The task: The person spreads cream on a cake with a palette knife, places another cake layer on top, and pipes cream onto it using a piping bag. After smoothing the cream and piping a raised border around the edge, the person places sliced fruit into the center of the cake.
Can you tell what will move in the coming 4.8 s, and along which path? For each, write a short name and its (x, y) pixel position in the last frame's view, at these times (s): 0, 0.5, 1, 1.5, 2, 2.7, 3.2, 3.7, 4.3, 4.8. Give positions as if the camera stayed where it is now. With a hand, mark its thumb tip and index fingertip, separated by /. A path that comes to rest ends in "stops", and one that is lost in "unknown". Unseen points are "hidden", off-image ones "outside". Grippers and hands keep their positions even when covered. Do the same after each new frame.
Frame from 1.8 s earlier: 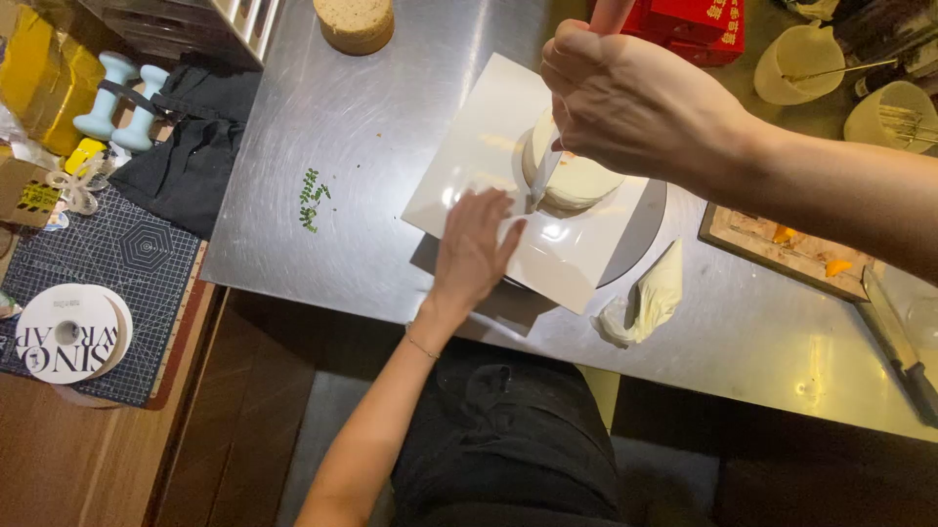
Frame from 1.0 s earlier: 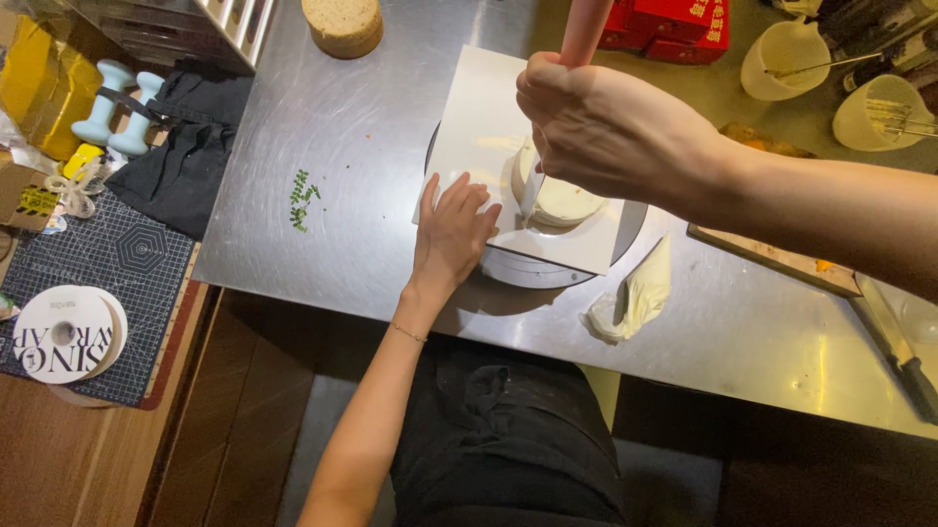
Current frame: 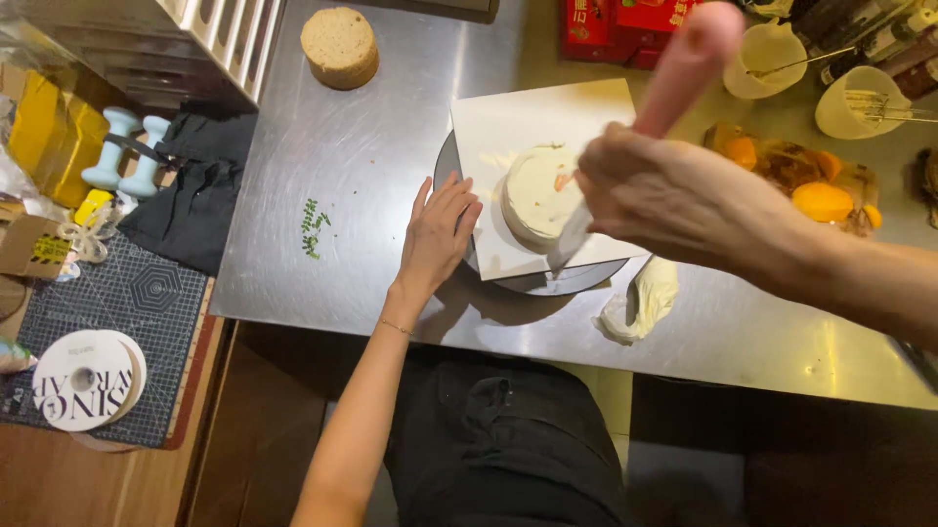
pink-handled palette knife: (623, 168) (708, 324) (821, 464) (793, 498) (647, 364) (628, 303) (710, 391) (753, 254) (686, 115) (672, 185)
cream-covered cake: (548, 195) (573, 185) (573, 185) (573, 185) (573, 185) (573, 185) (573, 185) (573, 185) (544, 134) (552, 138)
white square cake board: (551, 179) (584, 184) (584, 184) (584, 184) (584, 184) (584, 184) (584, 184) (584, 184) (569, 140) (582, 156)
grey round cake turntable: (539, 198) (553, 196) (553, 196) (553, 196) (553, 196) (553, 196) (553, 196) (553, 196) (541, 147) (547, 153)
steel fridge door: hidden hidden hidden (582, 345) (579, 418) (571, 392) (579, 380) (598, 391) hidden hidden
left hand: (474, 205)/(473, 199) (412, 225)/(422, 211) (622, 393)/(624, 378) (655, 354)/(635, 346) (633, 502)/(617, 471) (611, 463)/(606, 455) (644, 449)/(615, 418) (686, 398)/(686, 383) (451, 231)/(445, 214) (450, 227)/(454, 201)
right hand: (642, 168)/(636, 152) (738, 337)/(674, 344) (839, 497)/(760, 478) (826, 522)/outside (674, 389)/(659, 375) (617, 307)/(623, 281) (731, 431)/(722, 403) (802, 320)/(782, 298) (702, 136)/(690, 106) (698, 210)/(681, 175)

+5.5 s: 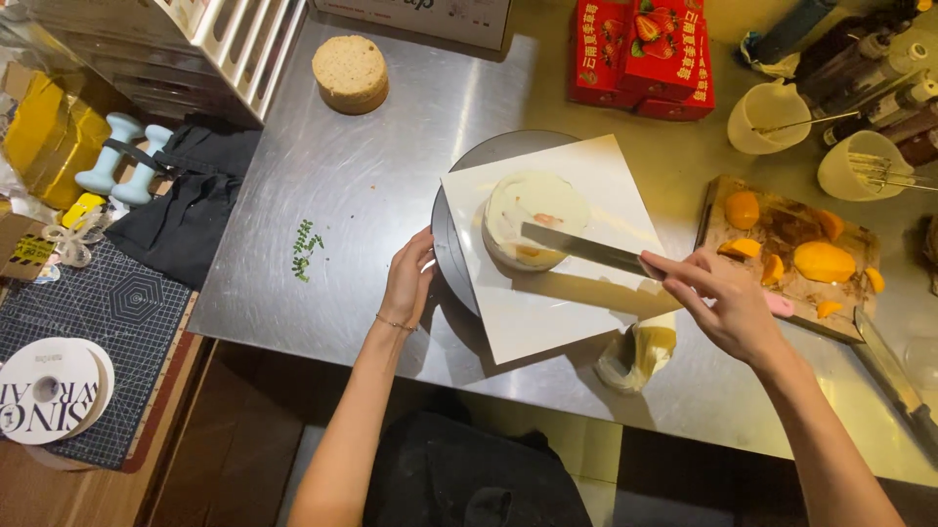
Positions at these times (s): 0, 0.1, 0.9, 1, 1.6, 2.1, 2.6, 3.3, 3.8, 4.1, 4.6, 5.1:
pink-handled palette knife: (645, 266) (651, 237) (663, 213) (660, 193) (683, 224) (654, 275) (661, 269) (679, 278) (676, 249) (675, 288) (658, 299) (662, 263)
cream-covered cake: (533, 220) (532, 221) (540, 219) (545, 219) (554, 220) (553, 219) (556, 217) (562, 235) (562, 250) (554, 253) (555, 244) (555, 245)
white square cake board: (554, 246) (558, 248) (544, 262) (545, 267) (531, 258) (517, 249) (519, 247) (523, 234) (535, 228) (534, 232) (547, 227) (562, 229)
grey round cake turntable: (531, 231) (531, 234) (536, 234) (541, 239) (550, 249) (544, 246) (546, 244) (540, 255) (537, 259) (534, 261) (534, 249) (537, 248)
left hand: (423, 238)/(443, 224) (416, 230)/(437, 217) (377, 213)/(428, 216) (387, 242)/(435, 247) (372, 251)/(428, 246) (348, 262)/(413, 251) (347, 267)/(411, 254) (357, 241)/(422, 226) (361, 252)/(424, 239) (357, 248)/(419, 236) (367, 244)/(429, 231) (373, 239)/(434, 227)
right hand: (667, 281)/(649, 252) (675, 264)/(657, 234) (680, 237)/(664, 205) (677, 212)/(663, 184) (693, 248)/(682, 216) (673, 296)/(659, 264) (670, 291)/(665, 261) (694, 301)/(683, 270) (693, 266)/(679, 239) (695, 309)/(680, 275) (680, 314)/(661, 282) (674, 283)/(661, 255)

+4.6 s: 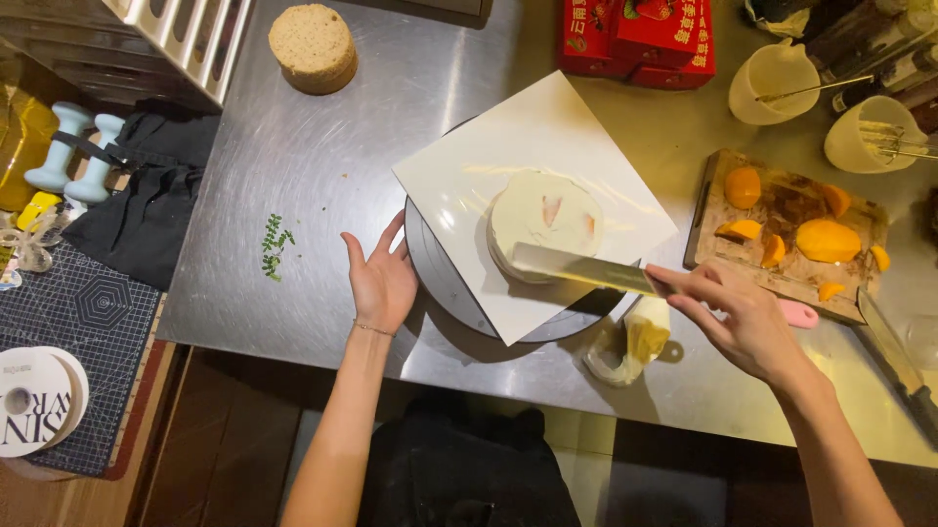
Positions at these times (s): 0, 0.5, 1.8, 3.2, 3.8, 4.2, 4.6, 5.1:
pink-handled palette knife: (652, 283) (658, 244) (658, 280) (642, 310) (661, 422) (789, 526) (739, 499) (644, 375)
cream-covered cake: (544, 224) (543, 227) (553, 220) (536, 234) (558, 254) stops
white square cake board: (535, 205) (550, 208) (509, 226) (552, 220) (527, 256) stops
grey round cake turntable: (522, 228) (524, 229) (523, 236) (516, 234) (516, 259) stops
steel fridge door: hidden hidden hidden hidden hidden (523, 349) (531, 375) (503, 438)
left hand: (340, 232)/(408, 212) (346, 226)/(414, 208) (362, 307)/(430, 283) (384, 294)/(450, 288) (467, 364)/(511, 357) (624, 380)/(599, 360) (626, 382)/(617, 377) outside
right hand: (676, 298)/(656, 264) (669, 265)/(656, 235) (671, 311)/(665, 275) (650, 332)/(642, 295) (706, 454)/(647, 458) outside (768, 525)/outside (655, 398)/(651, 378)

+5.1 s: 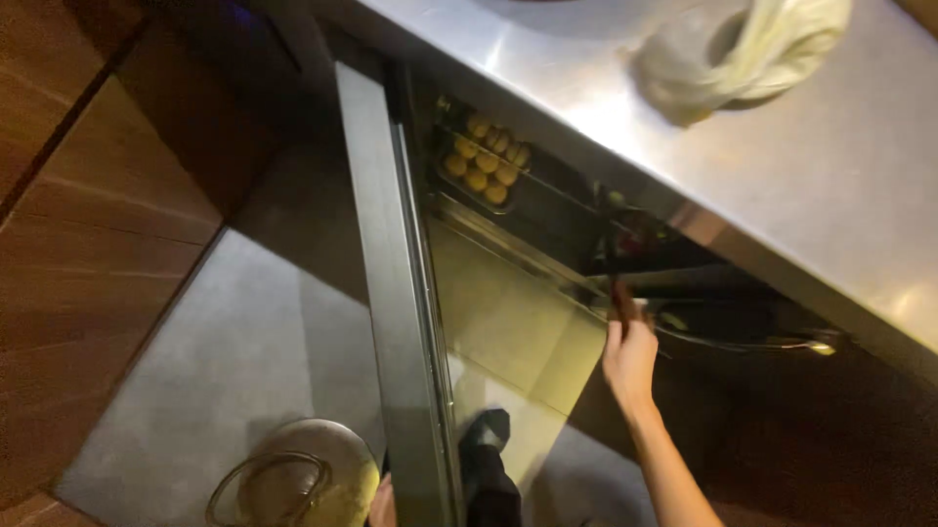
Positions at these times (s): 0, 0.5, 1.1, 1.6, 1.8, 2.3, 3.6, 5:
pink-handled palette knife: (613, 278) (583, 240) (590, 361) (792, 90) (765, 80) (730, 78) (919, 59) outside
piping bag of cream: (747, 51) (747, 51) (747, 51) (549, 276) (481, 223) hidden hidden hidden
steel fridge door: (399, 300) (340, 271) (340, 271) (340, 271) (340, 271) (340, 271) (484, 246) hidden
left hand: (431, 494)/(423, 465) (481, 433)/(465, 406) (677, 9)/outside (568, 249)/(545, 239) (495, 205)/(478, 202) (464, 155)/(456, 152) (556, 295)/(536, 287) outside
right hand: (616, 315)/(621, 282) (575, 269)/(589, 230) (585, 356)/(593, 338) (780, 109)/(759, 94) (765, 96)/(742, 83) (730, 103)/(704, 95) outside/(923, 92) outside

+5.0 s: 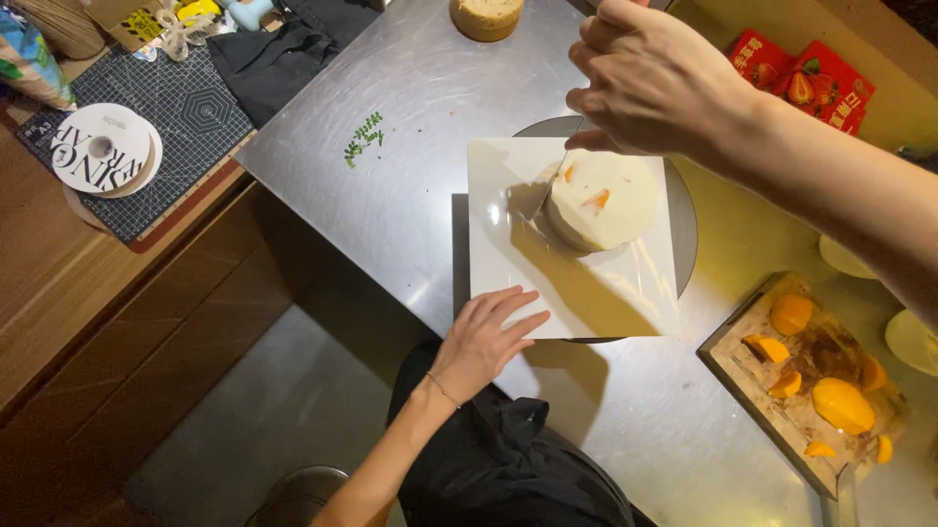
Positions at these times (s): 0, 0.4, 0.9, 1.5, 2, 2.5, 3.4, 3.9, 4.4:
pink-handled palette knife: (583, 110) (604, 139) (602, 164) (587, 180) (574, 173) (727, 199) (672, 279) (687, 257) (677, 261)
cream-covered cake: (601, 198) (609, 202) (603, 217) (588, 220) (568, 210) (586, 188) (587, 194) (579, 200) (573, 199)
white square cake board: (572, 237) (565, 221) (566, 198) (602, 197) (596, 232) (587, 235) (599, 230) (592, 228) (589, 229)
grey round cake turntable: (586, 227) (583, 226) (571, 217) (575, 212) (573, 209) (581, 215) (585, 213) (577, 214) (574, 214)
left hand: (524, 346)/(544, 313) (486, 279)/(492, 251) (521, 283)/(520, 272) (533, 302)/(528, 289) (507, 277)/(505, 260) (492, 251)/(491, 240) (509, 307)/(520, 286) (510, 311)/(523, 299) (500, 301)/(511, 295)
right hand: (574, 149)/(612, 92) (591, 170)/(631, 117) (614, 172)/(639, 142) (613, 172)/(620, 156) (596, 166)/(614, 155) (724, 218)/(691, 148) (658, 285)/(667, 250) (681, 268)/(683, 233) (675, 281)/(669, 243)

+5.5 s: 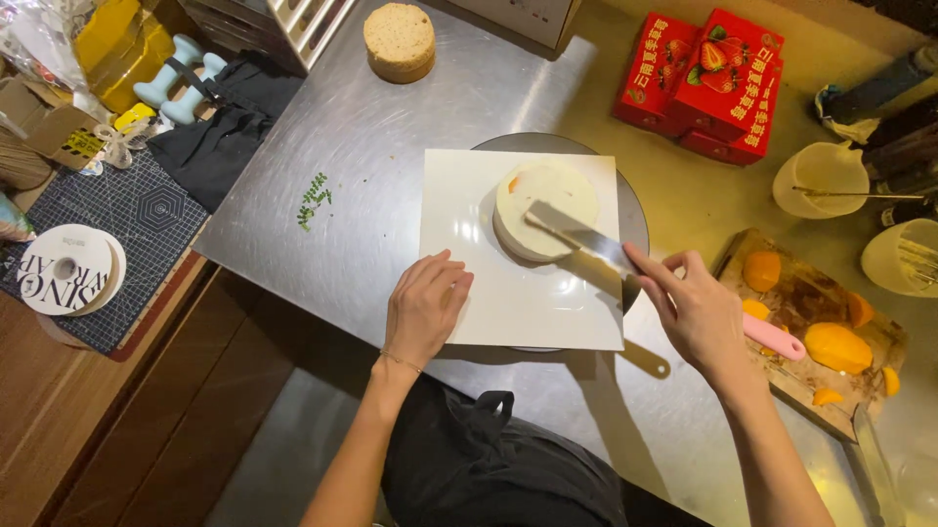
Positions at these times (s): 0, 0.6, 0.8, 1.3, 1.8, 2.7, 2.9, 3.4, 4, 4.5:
pink-handled palette knife: (645, 271) (660, 280) (674, 258) (667, 282) (676, 251) (605, 348) (722, 352) (730, 410) (754, 403) (754, 403)
cream-covered cake: (545, 209) (562, 222) (561, 228) (555, 234) (557, 239) (539, 225) (522, 212) (533, 213) (526, 215) (572, 229)
white square cake board: (520, 249) (522, 238) (521, 230) (532, 218) (544, 218) (522, 207) (499, 208) (500, 220) (491, 247) (531, 253)
grey round cake turntable: (539, 239) (545, 246) (541, 248) (531, 243) (541, 240) (526, 233) (515, 230) (526, 240) (520, 250) (558, 251)
left hand: (466, 280)/(461, 275) (487, 292)/(485, 284) (488, 293)/(484, 285) (468, 252)/(465, 241) (476, 261)/(474, 252) (468, 276)/(470, 260) (472, 295)/(472, 277) (516, 310)/(521, 299) (551, 317)/(550, 308) (394, 58)/(380, 53)
right hand: (640, 282)/(631, 252) (657, 292)/(647, 260) (678, 281)/(668, 248) (661, 295)/(650, 264) (672, 263)/(664, 234) (643, 379)/(632, 343) (730, 370)/(733, 351) (725, 412)/(750, 393) (812, 427)/(868, 416) (689, 301)/(720, 285)

